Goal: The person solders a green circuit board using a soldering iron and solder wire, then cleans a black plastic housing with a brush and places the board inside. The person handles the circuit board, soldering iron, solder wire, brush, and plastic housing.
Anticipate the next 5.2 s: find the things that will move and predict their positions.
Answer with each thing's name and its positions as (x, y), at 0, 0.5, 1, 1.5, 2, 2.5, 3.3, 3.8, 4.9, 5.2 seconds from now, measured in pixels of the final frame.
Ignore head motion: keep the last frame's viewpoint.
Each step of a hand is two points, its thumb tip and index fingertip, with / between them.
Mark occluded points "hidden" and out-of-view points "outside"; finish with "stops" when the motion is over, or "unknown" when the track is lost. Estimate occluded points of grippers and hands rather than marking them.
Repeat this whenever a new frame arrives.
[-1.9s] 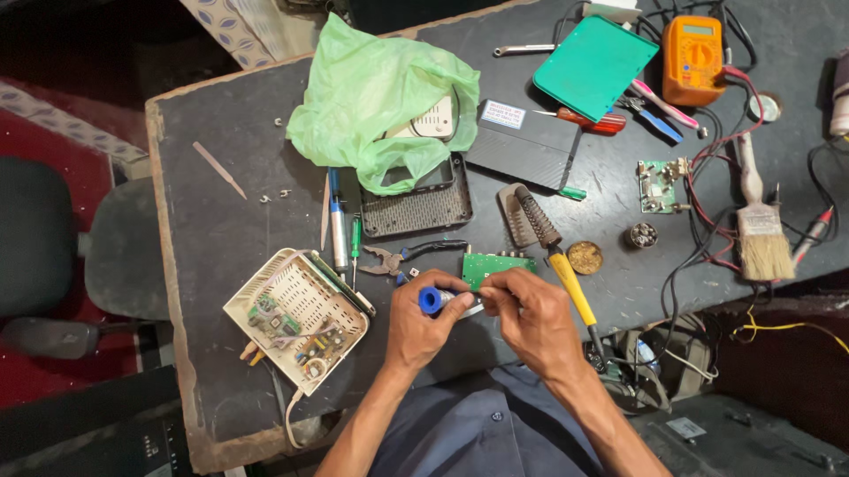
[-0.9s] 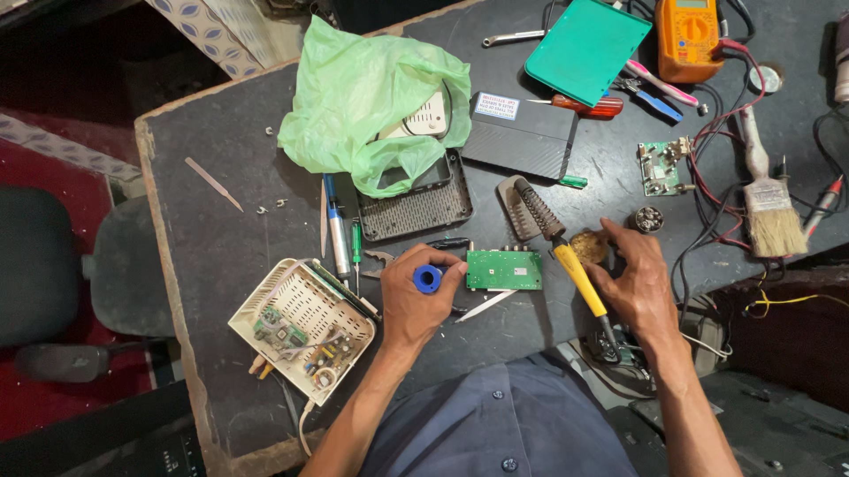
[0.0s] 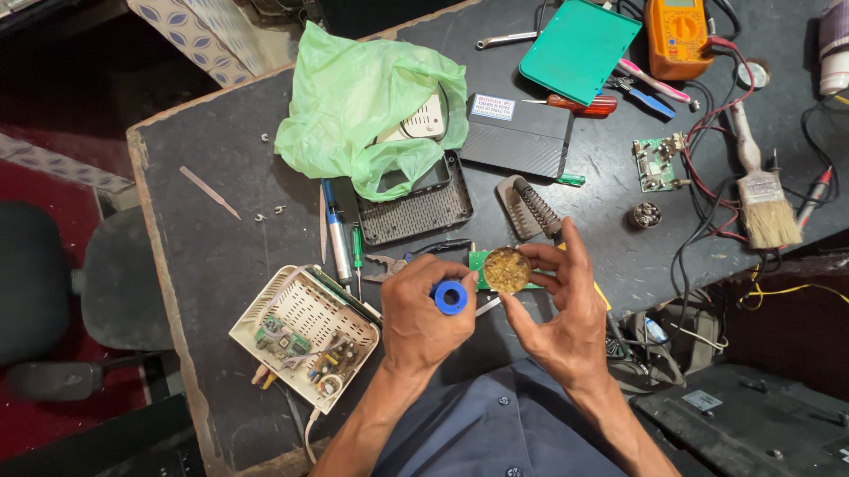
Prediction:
blue solder wire spool: (450, 297) (453, 293) (453, 290) (427, 279) (389, 303) (405, 308) (423, 311) (459, 346) (430, 326) (430, 323)
round tin of flux: (507, 270) (498, 272) (496, 272) (499, 274) (560, 317) (601, 269) (595, 271) stops
yellow soldering iron: (602, 295) (602, 295) (602, 295) (602, 295) (602, 295) (603, 260) (660, 303) (524, 303) (691, 325) (694, 320)
left hand: (473, 275)/(465, 277) (469, 277)/(461, 277) (470, 273)/(460, 274) (454, 265)/(447, 265) (420, 287)/(413, 288) (435, 295)/(426, 296) (447, 300)/(440, 297) (471, 341)/(468, 338) (453, 316)/(447, 312) (455, 313)/(449, 309)
right hand: (503, 294)/(568, 218) (492, 296)/(559, 221) (491, 296)/(554, 221) (497, 298)/(556, 227) (560, 338)/(585, 300) (595, 290)/(625, 259) (663, 307)/(687, 295) (562, 330)/(568, 311) (700, 329)/(710, 318) (698, 322)/(705, 316)

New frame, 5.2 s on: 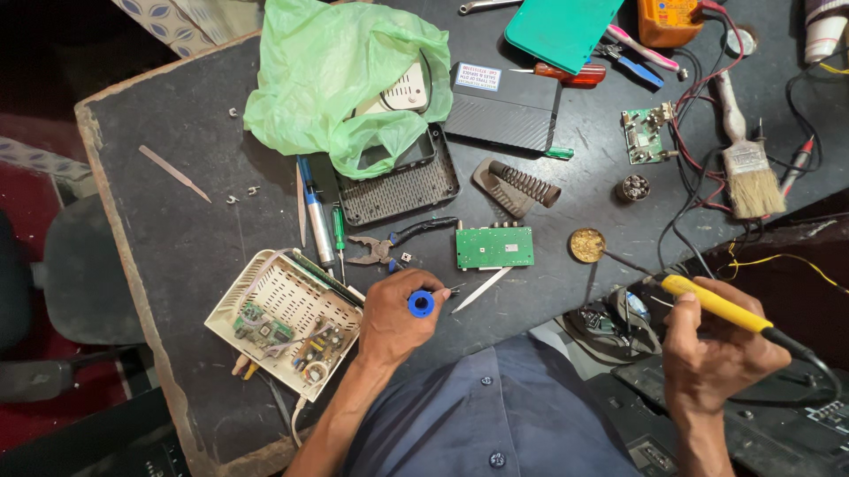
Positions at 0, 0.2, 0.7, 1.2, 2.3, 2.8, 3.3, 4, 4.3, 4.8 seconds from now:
blue solder wire spool: (421, 303) (421, 303) (421, 281) (431, 257) (438, 251) (440, 250) stops
yellow soldering iron: (710, 301) (710, 302) (731, 308) (597, 264) (586, 260) stops
left hand: (446, 292)/(439, 288) (446, 291)/(438, 288) (445, 270)/(438, 269) (449, 247)/(443, 247) (448, 242)/(443, 243) stops
right hand: (692, 293)/(698, 286) (690, 288)/(698, 282) (713, 304)/(705, 290) (597, 266)/(590, 251) (588, 262)/(580, 248) (587, 261)/(579, 247) (583, 263)/(578, 247) stops

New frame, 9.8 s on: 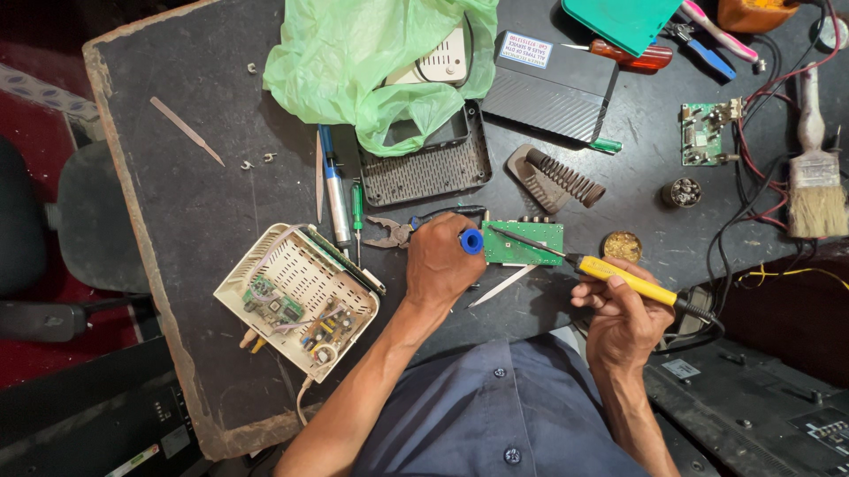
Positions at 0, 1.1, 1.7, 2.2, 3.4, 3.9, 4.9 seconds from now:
blue solder wire spool: (471, 241) (471, 238) (433, 231) (450, 240) (462, 236) (456, 237) (475, 274)
yellow soldering iron: (620, 277) (619, 277) (640, 277) (623, 284) (623, 287) (627, 270) (714, 279)
left hand: (476, 231)/(474, 234) (476, 228)/(476, 230) (453, 226)/(449, 211) (460, 234)/(457, 209) (472, 234)/(463, 203) (464, 233)/(463, 203) (497, 258)/(491, 253)
right hand: (619, 277)/(610, 257) (618, 278)/(611, 258) (643, 278)/(632, 258) (629, 274)/(614, 262) (622, 273)/(610, 265) (626, 253)/(612, 246) (725, 270)/(702, 262)

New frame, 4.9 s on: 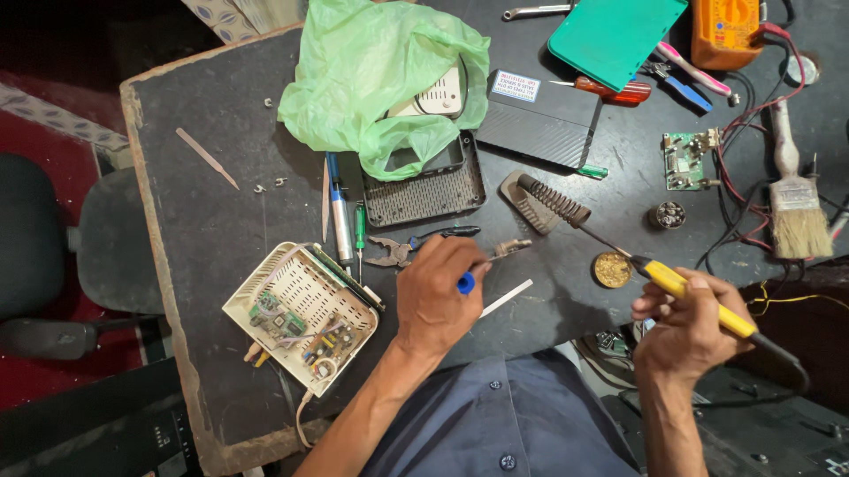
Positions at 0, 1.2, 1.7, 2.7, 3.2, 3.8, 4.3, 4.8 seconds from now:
blue solder wire spool: (466, 282) (470, 266) (477, 260) (445, 258) (462, 254) (465, 251) stops
yellow soldering iron: (690, 293) (678, 292) (770, 351) (626, 308) (620, 289) (613, 289) (610, 290) (605, 298)
green rectangular circuit board: (504, 250) (517, 283) (522, 270) (519, 263) stops
left hand: (486, 268)/(480, 263) (489, 273)/(481, 241) (496, 269)/(486, 235) (463, 257)/(461, 239) (473, 253)/(464, 214) (474, 250)/(464, 212) stops
right hand: (698, 284)/(679, 277) (687, 277)/(668, 271) (776, 332)/(746, 332) (630, 293)/(617, 290) (625, 275)/(612, 274) (613, 274)/(602, 271) (611, 276)/(599, 273) (605, 283)/(595, 279)

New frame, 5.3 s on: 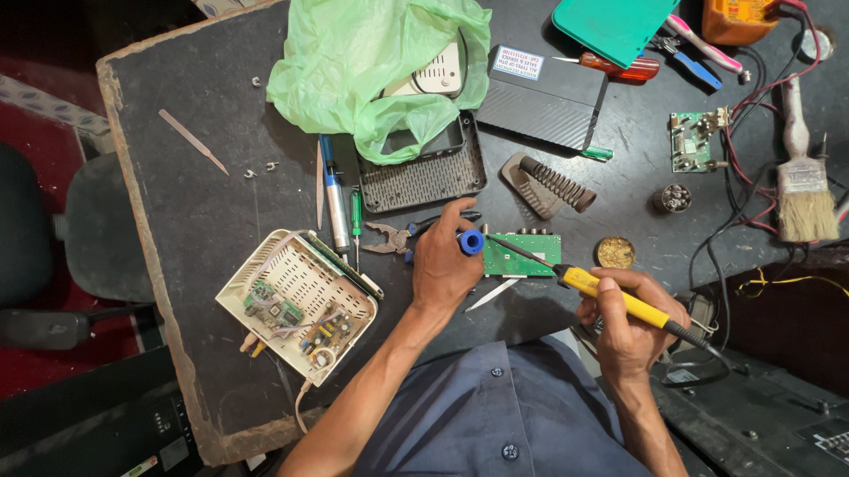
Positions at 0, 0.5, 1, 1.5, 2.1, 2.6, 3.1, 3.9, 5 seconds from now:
left hand: (484, 236)/(471, 203) (465, 237)/(461, 200) (478, 237)/(467, 203) (475, 233)/(463, 201) (469, 240)/(465, 203) stops

